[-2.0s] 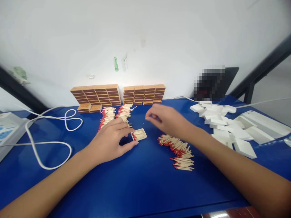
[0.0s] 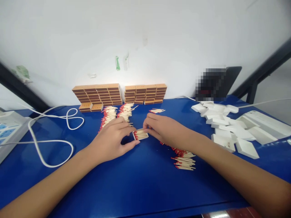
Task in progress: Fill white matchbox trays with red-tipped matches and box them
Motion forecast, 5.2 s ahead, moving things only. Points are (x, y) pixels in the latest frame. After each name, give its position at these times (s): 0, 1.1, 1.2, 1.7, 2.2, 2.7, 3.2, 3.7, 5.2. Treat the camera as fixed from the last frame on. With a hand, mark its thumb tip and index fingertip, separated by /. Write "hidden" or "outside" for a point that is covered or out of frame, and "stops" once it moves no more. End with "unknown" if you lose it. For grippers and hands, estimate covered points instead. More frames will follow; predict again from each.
red-tipped match: hidden hidden hidden hidden (158, 116) (158, 116) (158, 116) (148, 122) (141, 132)
right hand: (145, 130)/(147, 132) (165, 112)/(164, 114) (164, 112)/(164, 115) (165, 111)/(164, 111) (161, 114)/(161, 115) (161, 111)/(161, 113) (160, 113)/(161, 116) (151, 119)/(153, 122) (145, 132)/(145, 135)

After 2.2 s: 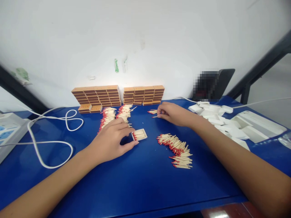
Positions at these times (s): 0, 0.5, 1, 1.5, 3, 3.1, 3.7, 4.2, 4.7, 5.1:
red-tipped match: (157, 117) (157, 117) (156, 117) (146, 122) (140, 133) hidden hidden hidden hidden hidden
right hand: (160, 115)/(159, 116) (159, 112)/(160, 114) (158, 113)/(159, 117) (149, 120)/(152, 123) (144, 132)/(144, 135) (144, 133)/(143, 136) (141, 134)/(140, 135) (141, 133)/(140, 134) (141, 134)/(142, 135) (142, 134)/(138, 136)

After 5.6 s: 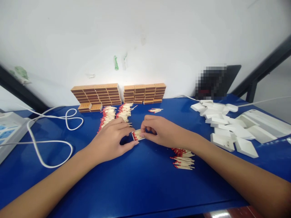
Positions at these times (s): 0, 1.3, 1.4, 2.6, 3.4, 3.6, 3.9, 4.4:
right hand: (143, 133)/(145, 135) (143, 129)/(145, 130) (151, 117)/(152, 118) (153, 115)/(155, 117) (158, 110)/(157, 111) stops

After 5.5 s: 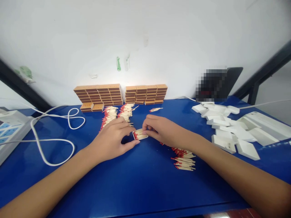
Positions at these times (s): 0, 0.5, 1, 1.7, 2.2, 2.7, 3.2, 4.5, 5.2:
white matchbox tray with matches: (140, 134) (141, 135) (140, 134) (136, 123) (131, 118) (132, 118) (135, 119) (132, 128) hidden
orange matchbox sleeve: (162, 86) (162, 86) (162, 86) (160, 96) (146, 113) (146, 113) (146, 115) (134, 125) (122, 109)
left hand: (138, 140)/(136, 133) (138, 140)/(137, 133) (137, 139)/(136, 133) (134, 128)/(131, 123) (131, 124)/(127, 119) (132, 125)/(128, 117) (134, 126)/(130, 117) (139, 136)/(135, 118) (118, 115)/(115, 108)
right hand: (145, 131)/(146, 133) (144, 131)/(145, 133) (168, 89)/(171, 95) (162, 91)/(166, 98) (147, 111)/(153, 118) (147, 110)/(152, 118) (145, 111)/(151, 117) (136, 129)/(128, 119) (144, 118)/(143, 116)

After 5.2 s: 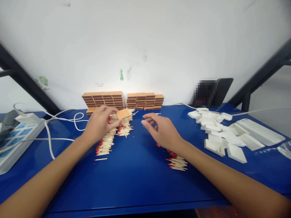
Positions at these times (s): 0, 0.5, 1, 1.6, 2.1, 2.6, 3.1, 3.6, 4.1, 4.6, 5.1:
orange matchbox sleeve: (123, 114) (93, 109) stops
white matchbox tray: (194, 114) (194, 114) (193, 114) (192, 114) (180, 111) (145, 134) (145, 134) (143, 133) stops
red-tipped match: hidden hidden hidden hidden hidden hidden (159, 118) (153, 118) (152, 121) (152, 122) (151, 124)
left hand: (119, 119)/(117, 112) (102, 110)/(97, 108) (107, 111)/(107, 108) (123, 123)/(124, 119) (124, 123)/(125, 120) (132, 132)/(133, 127) (135, 140)/(141, 132) (136, 141)/(140, 137) (136, 141)/(140, 136) (136, 141)/(139, 137) (137, 140)/(141, 127)
right hand: (142, 122)/(141, 120) (147, 116)/(147, 118) (166, 103)/(166, 107) (186, 113)/(193, 112) (180, 107)/(180, 107) (163, 112)/(165, 115) (162, 117)/(163, 120) (157, 116)/(157, 117) (156, 120)/(157, 121) (156, 119)/(157, 123) (153, 122)/(154, 125)

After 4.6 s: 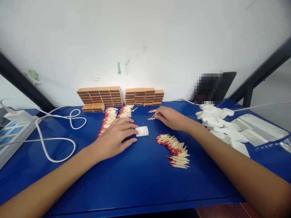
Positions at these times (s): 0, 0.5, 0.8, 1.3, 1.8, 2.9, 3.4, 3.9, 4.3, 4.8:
red-tipped match: (152, 119) (151, 121) (147, 124) (142, 132) (142, 134) (142, 135) (142, 135) (142, 135) stops
red-tipped match: hidden hidden hidden hidden hidden (153, 113) (154, 114) (155, 120) stops
left hand: (136, 139)/(139, 135) (136, 137)/(140, 125) (136, 136)/(140, 125) (138, 140)/(139, 131) (138, 140)/(139, 135) (138, 140)/(139, 135) (137, 139)/(138, 136) (138, 140)/(138, 136) (136, 139)/(137, 135) (136, 138)/(137, 134)
right hand: (156, 116)/(157, 120) (153, 119)/(155, 122) (148, 123)/(151, 127) (146, 130)/(148, 132) (153, 122)/(151, 122) (155, 113)/(155, 114) (155, 112)/(155, 114) (155, 113)/(157, 115) (157, 117)/(157, 118) (156, 118)/(158, 120)

